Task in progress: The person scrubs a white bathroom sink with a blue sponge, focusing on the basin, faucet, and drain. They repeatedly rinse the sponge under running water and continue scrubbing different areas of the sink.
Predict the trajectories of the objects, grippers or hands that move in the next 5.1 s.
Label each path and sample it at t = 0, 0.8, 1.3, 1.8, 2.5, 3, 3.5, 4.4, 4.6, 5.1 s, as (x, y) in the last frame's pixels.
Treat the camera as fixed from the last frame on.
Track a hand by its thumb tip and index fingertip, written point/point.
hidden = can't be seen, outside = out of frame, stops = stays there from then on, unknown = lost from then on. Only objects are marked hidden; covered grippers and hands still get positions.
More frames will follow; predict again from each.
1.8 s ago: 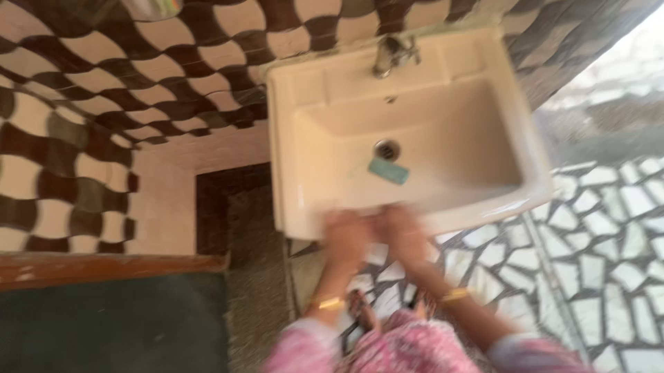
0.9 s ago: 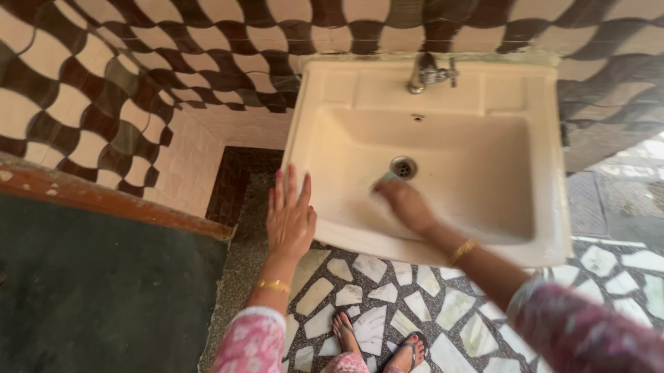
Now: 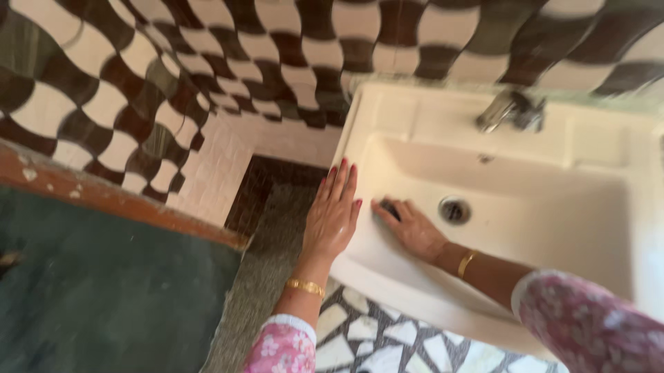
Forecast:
blue rectangular sponge: (405, 172) (439, 122) (435, 114) (426, 108) (343, 150) (395, 141) (400, 139) (400, 220) (394, 222) (445, 228)
dark steel wool scrubber: (389, 208) (450, 118) hidden hidden hidden hidden hidden hidden (349, 113) hidden
left hand: (364, 200)/(353, 163) (366, 199)/(349, 163) (365, 193)/(349, 155) (370, 197)/(354, 159) (367, 182)/(349, 152) (373, 192)/(354, 145) (383, 184)/(372, 122) (384, 204)/(391, 206) (377, 191)/(384, 194) (369, 206)/(341, 170)
right hand: (398, 220)/(374, 196) (435, 124)/(435, 108) (434, 109)/(432, 101) (440, 111)/(446, 91) (352, 140)/(341, 133) (403, 117)/(409, 91) (421, 126)/(436, 100) (370, 122)/(368, 101) (345, 125)/(342, 119) (368, 141)/(370, 115)

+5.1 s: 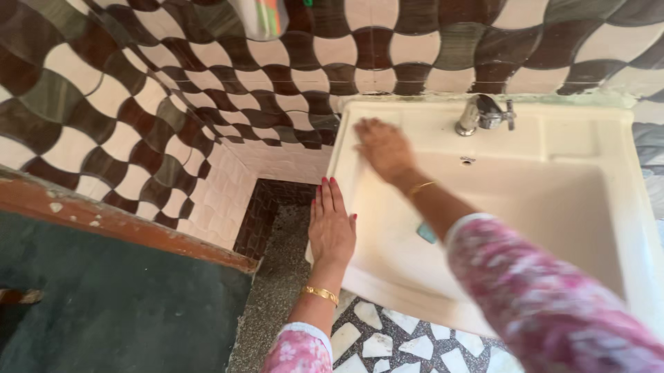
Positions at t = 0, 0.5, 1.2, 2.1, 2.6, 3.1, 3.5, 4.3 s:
blue rectangular sponge: (426, 233) (426, 233) (426, 233) (426, 233) (426, 233) (426, 233) (426, 233) (391, 211)
dark steel wool scrubber: hidden hidden hidden hidden (616, 220) (624, 234) hidden hidden
left hand: (358, 210)/(331, 179) (416, 166)/(388, 138) (480, 167)/(444, 118) (482, 163)/(448, 116) (487, 167)/(456, 116) (439, 175)/(435, 136) (380, 251)/(376, 253) (355, 209)/(349, 168)
right hand: (354, 151)/(354, 129) (507, 146)/(543, 122) (523, 137)/(531, 106) (564, 229)/(626, 178) (580, 256)/(607, 199) (613, 262)/(600, 224) (419, 310)/(424, 297) (379, 224)/(409, 199)

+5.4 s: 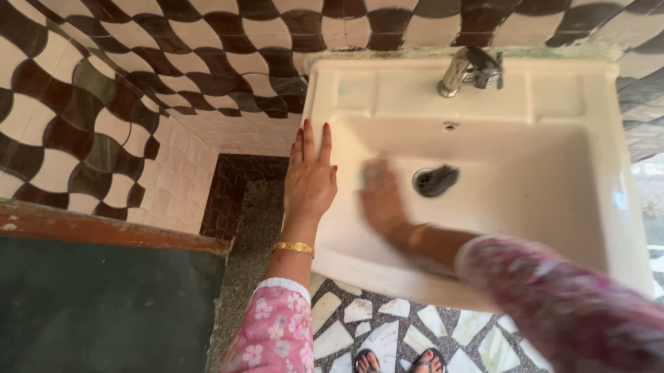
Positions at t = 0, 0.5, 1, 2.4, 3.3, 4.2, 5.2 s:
blue rectangular sponge: (368, 176) (443, 186) (404, 213) (440, 211) (381, 234) hidden hidden
dark steel wool scrubber: (438, 180) (438, 180) (460, 199) (457, 198) (415, 222) hidden (398, 270)
left hand: (337, 165)/(326, 124) (338, 161)/(325, 119) (336, 162)/(326, 122) (338, 161)/(331, 119) (337, 156)/(328, 115) (405, 280)/(392, 282) (383, 282)/(373, 277)
right hand: (363, 196)/(373, 165) (444, 189)/(431, 162) (407, 228)/(396, 196) (450, 220)/(436, 188) (392, 212)/(381, 203) (455, 289)/(453, 265) (391, 291)/(393, 277)

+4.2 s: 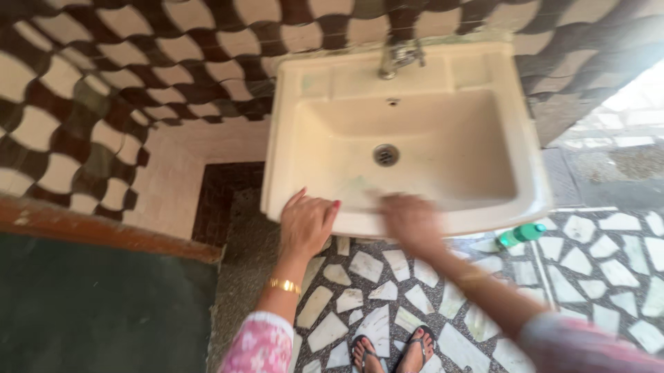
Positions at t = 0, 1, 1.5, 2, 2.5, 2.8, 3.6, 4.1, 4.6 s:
blue rectangular sponge: hidden hidden (437, 174) (390, 168) (385, 163) stops
dark steel wool scrubber: hidden (342, 198) (367, 169) (388, 144) (326, 94) (411, 106) (321, 106) (308, 90) (319, 96)
left hand: (341, 196)/(336, 207) (326, 203)/(322, 206) (417, 198)/(409, 203) (309, 150)/(266, 112) (306, 147)/(258, 124) (302, 146)/(255, 122) (304, 144)/(258, 123) (301, 140)/(256, 126) (299, 139)/(256, 123)
right hand: (382, 205)/(380, 189) (336, 213)/(339, 206) (429, 181)/(436, 177) (375, 150)/(371, 153) (348, 116)/(326, 117) (417, 109)/(388, 120) (352, 121)/(321, 121) (328, 108)/(302, 106) (341, 109)/(313, 109)

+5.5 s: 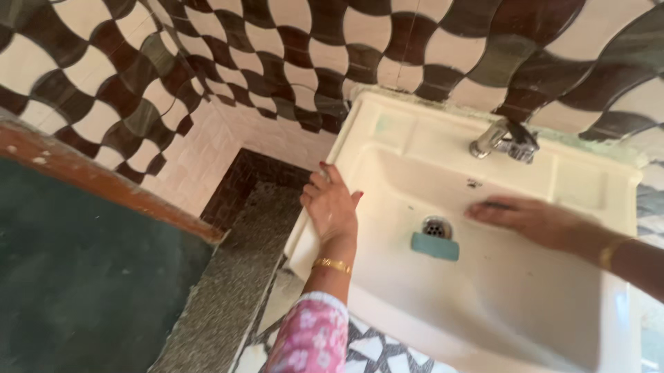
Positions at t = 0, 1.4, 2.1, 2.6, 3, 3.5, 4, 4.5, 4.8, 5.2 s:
dark steel wool scrubber: (496, 206) hidden hidden outside hidden hidden hidden (635, 336) (566, 157) (478, 143)
left hand: (357, 193)/(315, 165) (354, 240)/(340, 245) (394, 334)/(382, 325) outside/(486, 366) outside/(584, 368) outside/(574, 349) outside/(581, 360) (469, 367)/(453, 360) (370, 272)/(362, 278) (365, 249)/(358, 251)
right hand: (501, 215)/(457, 207) (379, 302)/(381, 309) (412, 344)/(417, 331) outside/(628, 364) (592, 284)/outside (610, 352)/outside (596, 280)/outside (629, 351)/(630, 324) (560, 174)/(552, 166) (471, 125)/(477, 149)

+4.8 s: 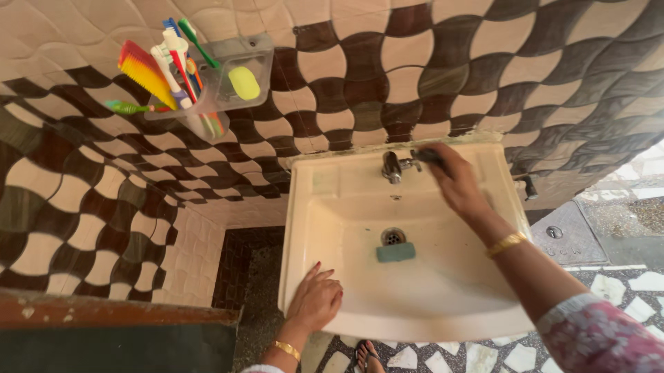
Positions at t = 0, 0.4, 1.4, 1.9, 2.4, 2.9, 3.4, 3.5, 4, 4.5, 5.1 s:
dark steel wool scrubber: (427, 156) (378, 165) (387, 173) (392, 149) (382, 163) (394, 157) (428, 162) (425, 164) (385, 145) (376, 161) (380, 144)
left hand: (342, 291)/(340, 298) (332, 275)/(330, 278) (390, 180)/(384, 162) (375, 147)/(387, 142) (381, 158)/(370, 145) (408, 148)/(408, 134) (388, 175)/(375, 153) (394, 181)/(381, 163) (395, 161)/(375, 143) (389, 175)/(380, 164) (388, 156)/(380, 149)
right hand: (428, 170)/(424, 165) (367, 154)/(379, 168) (369, 208)/(390, 184) (450, 162)/(442, 155) (443, 171)/(442, 153) (445, 169)/(442, 152) (430, 181)/(437, 153) (415, 184)/(426, 167) (455, 198)/(446, 171) (468, 205)/(455, 164) (473, 194)/(457, 160)

